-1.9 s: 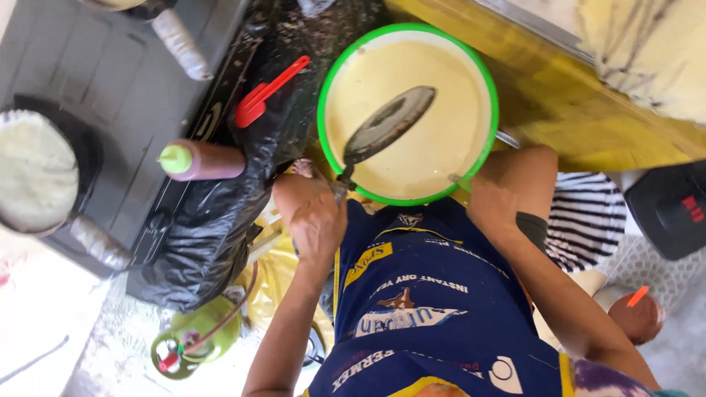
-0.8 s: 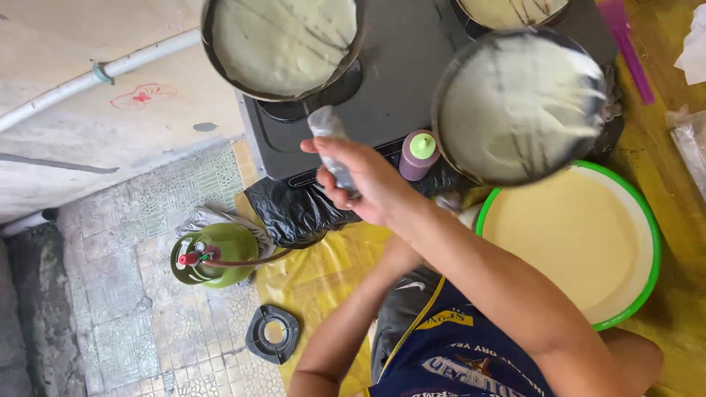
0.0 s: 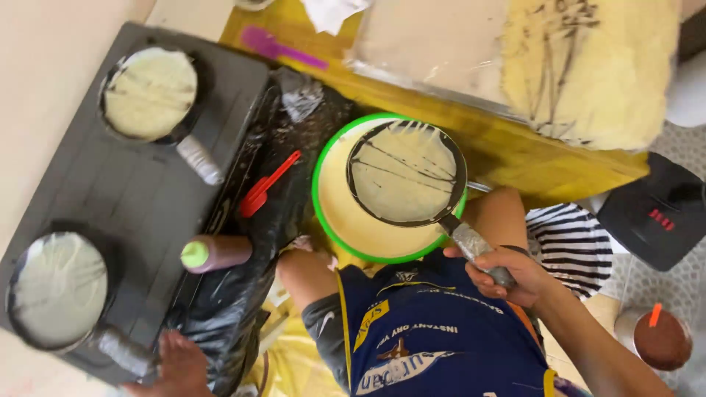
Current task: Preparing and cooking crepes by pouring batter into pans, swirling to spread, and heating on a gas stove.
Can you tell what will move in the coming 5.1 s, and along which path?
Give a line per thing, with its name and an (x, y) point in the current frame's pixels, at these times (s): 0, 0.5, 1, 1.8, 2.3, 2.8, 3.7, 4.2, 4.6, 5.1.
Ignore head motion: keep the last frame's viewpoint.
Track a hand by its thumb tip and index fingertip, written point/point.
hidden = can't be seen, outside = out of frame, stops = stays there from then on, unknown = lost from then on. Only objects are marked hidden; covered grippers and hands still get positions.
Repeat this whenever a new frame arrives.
small black frying pan with wrapped handle: (406, 173) (602, 85) (584, 69) (86, 381) (214, 271) (402, 205) (108, 319) (244, 211) (354, 202) (352, 179)
chocolate squeeze bottle with green cap: (216, 253) (216, 253) (216, 253) (216, 253) (283, 191) (449, 198) (248, 219) (234, 231) (224, 241) (224, 241)
metal ladle with green handle: (458, 234) (458, 234) (458, 234) (458, 234) (458, 234) (458, 234) (458, 234) (458, 234) (445, 215) (475, 172)
left hand: (140, 365)/(158, 344) (313, 284)/(333, 295) (329, 277)/(344, 285) (284, 379)/(267, 373) (294, 350)/(296, 357) (399, 288)/(390, 296) (249, 356)/(239, 356) (308, 324)/(303, 332) (360, 278)/(352, 299) (344, 251)/(321, 270)
right hand: (477, 262)/(446, 255) (599, 188)/(620, 162) (627, 153)/(643, 118) (269, 262)/(279, 253) (271, 211)/(275, 181) (430, 227)/(446, 188) (253, 247)/(247, 201) (360, 217)/(364, 201) (461, 221)/(464, 225) (523, 187)/(523, 177)

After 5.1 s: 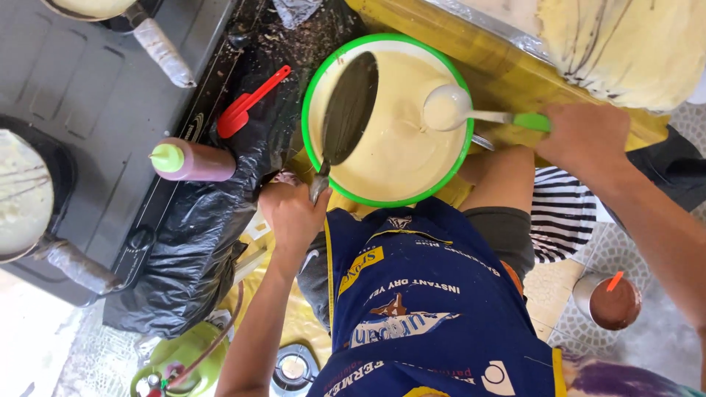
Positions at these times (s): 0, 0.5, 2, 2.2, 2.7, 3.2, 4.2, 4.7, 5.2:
small black frying pan with wrapped handle: (350, 108) (356, 99) (427, 127) (431, 117) (430, 102) (424, 104) (391, 110) (401, 115) (384, 82)
metal ladle with green handle: (491, 116) (428, 115) (466, 113) (512, 98) (481, 131) (506, 108) (447, 165) (442, 184) (452, 190)
left hand: (332, 189)/(305, 206) (337, 166)/(332, 188) (398, 198)/(381, 211) (400, 208)/(388, 217) (401, 203)/(393, 212) (396, 203)/(389, 213) (329, 189)/(309, 192) (340, 176)/(320, 186) (349, 186)/(332, 193)
right hand: (541, 138)/(542, 128) (504, 151)/(491, 120) (528, 167)/(524, 134) (567, 163)/(566, 125) (574, 188)/(559, 149) (578, 170)/(573, 135) (476, 193)/(467, 175) (458, 196)/(455, 194) (305, 105)/(294, 83)

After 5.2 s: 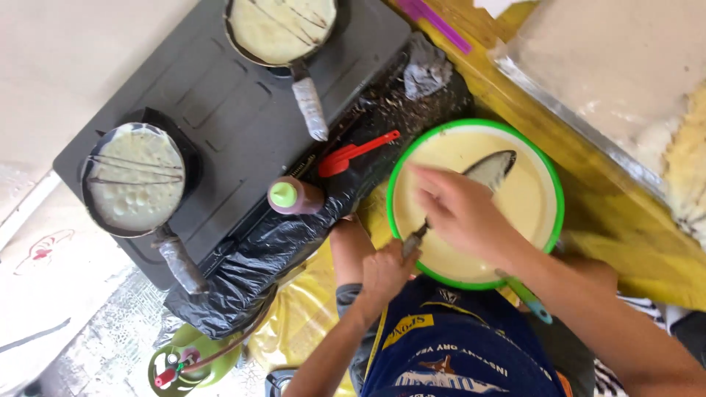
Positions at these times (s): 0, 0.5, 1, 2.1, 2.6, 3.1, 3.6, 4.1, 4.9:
small black frying pan with wrapped handle: (485, 174) (417, 94) (289, 10) (275, 23) stops
small black frying pan with wrapped handle: (280, 24) outside (590, 125) outside outside (155, 241) (271, 230) (468, 236) (195, 211)
chocolate squeeze bottle with green cap: (295, 196) (295, 196) (295, 196) (295, 196) (295, 196) (295, 196) (371, 178) (537, 255) (359, 184)
left hand: (418, 254)/(400, 255) (389, 196)/(393, 213) (311, 73)/(324, 90) (392, 249)/(410, 262) (491, 249)/(484, 224) (288, 341)/(295, 334) (324, 341)/(317, 349) (440, 325)/(425, 328) (295, 327)/(298, 340)
right hand: (420, 191)/(413, 165) (314, 53)/(310, 60) (630, 264)/(583, 237) outside (664, 137)/(632, 154) (339, 238)/(349, 225) (353, 204)/(372, 146) (515, 281)/(530, 233) (352, 215)/(358, 174)

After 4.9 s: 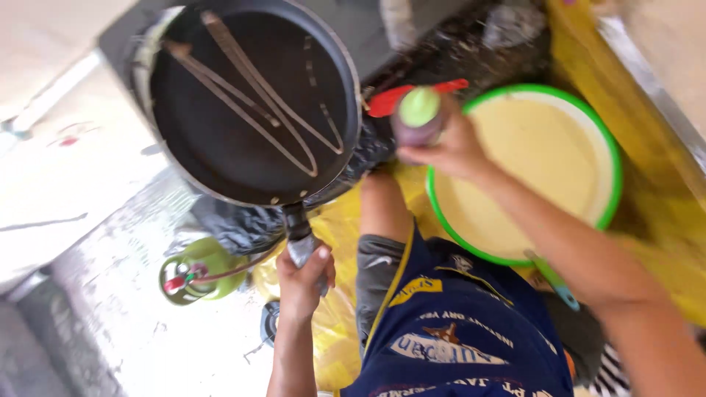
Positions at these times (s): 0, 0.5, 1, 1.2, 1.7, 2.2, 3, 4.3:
small black frying pan with wrapped handle: (254, 101) (327, 95) (523, 158) (526, 160) (500, 151) (527, 155) (505, 143) (597, 198)
chocolate squeeze bottle with green cap: (419, 119) (372, 126) (331, 132) stops
metal ladle with green handle: (547, 275) (547, 275) (547, 275) (547, 275) (582, 234) (638, 241) (639, 166) (704, 229)
left hand: (330, 246)/(328, 259) (363, 253)/(358, 259) (462, 265)/(445, 272) (467, 258)/(448, 266) (441, 237)/(414, 241) (450, 207)/(425, 204) (441, 201)/(441, 225) (507, 270)/(484, 269)
right hand: (405, 150)/(421, 108) (460, 112)/(443, 106) (700, 317)/outside (666, 319)/(704, 324) (603, 254)/(590, 262) (701, 298)/outside (687, 250)/(700, 219) outside

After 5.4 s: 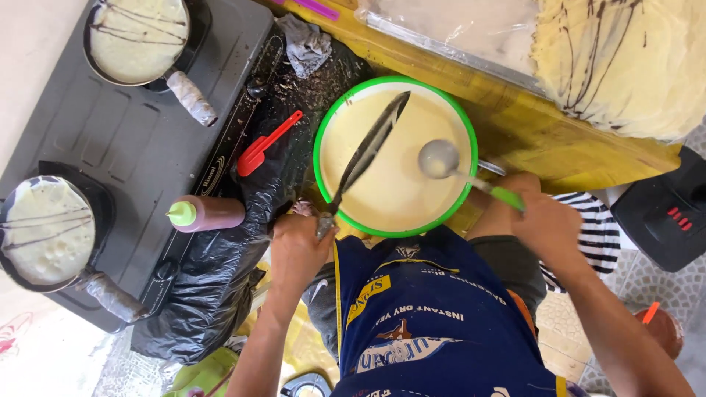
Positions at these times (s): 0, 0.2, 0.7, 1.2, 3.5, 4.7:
small black frying pan with wrapped handle: (46, 233) (46, 233) (46, 233) (46, 233) outside (69, 293)
small black frying pan with wrapped handle: (373, 143) (390, 139) (375, 143) (366, 156) (44, 223) (44, 223)
chocolate squeeze bottle with green cap: (206, 214) (206, 214) (206, 214) (206, 214) (206, 214) (191, 205)
metal ladle with green handle: (472, 181) (453, 193) (446, 212) (456, 223) stops
left hand: (339, 229)/(313, 242) (328, 226)/(308, 237) (327, 218)/(313, 228) (360, 227)/(353, 228) unknown
right hand: (519, 208)/(528, 213) (487, 211)/(496, 218) (462, 218)/(469, 225) (306, 259)/(302, 246) outside (202, 229)/(200, 184)

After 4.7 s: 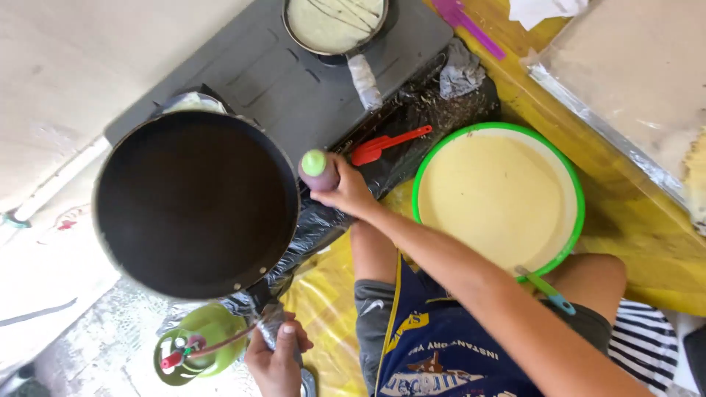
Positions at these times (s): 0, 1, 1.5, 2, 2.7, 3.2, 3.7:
small black frying pan with wrapped handle: (196, 204) (528, 222) (348, 146) (312, 150) (471, 187) (475, 178) (465, 166)
chocolate squeeze bottle with green cap: (319, 171) (611, 249) (490, 153) (419, 169) (337, 187) stops
metal ladle with green handle: (542, 287) (542, 287) (542, 287) (542, 287) (581, 234) (592, 238) (594, 191)
left hand: (289, 324)/(293, 320) (481, 300)/(461, 313) (368, 288)/(361, 295) (355, 302)/(353, 305) (434, 262)/(416, 279) (442, 234)/(428, 253) (440, 226)/(435, 249)
right hand: (315, 195)/(328, 155) (577, 281)/(611, 265) (465, 179)/(484, 134) (379, 221)/(385, 202) (618, 264)/(614, 264) (667, 304)/(650, 258) (675, 256)/(651, 225)

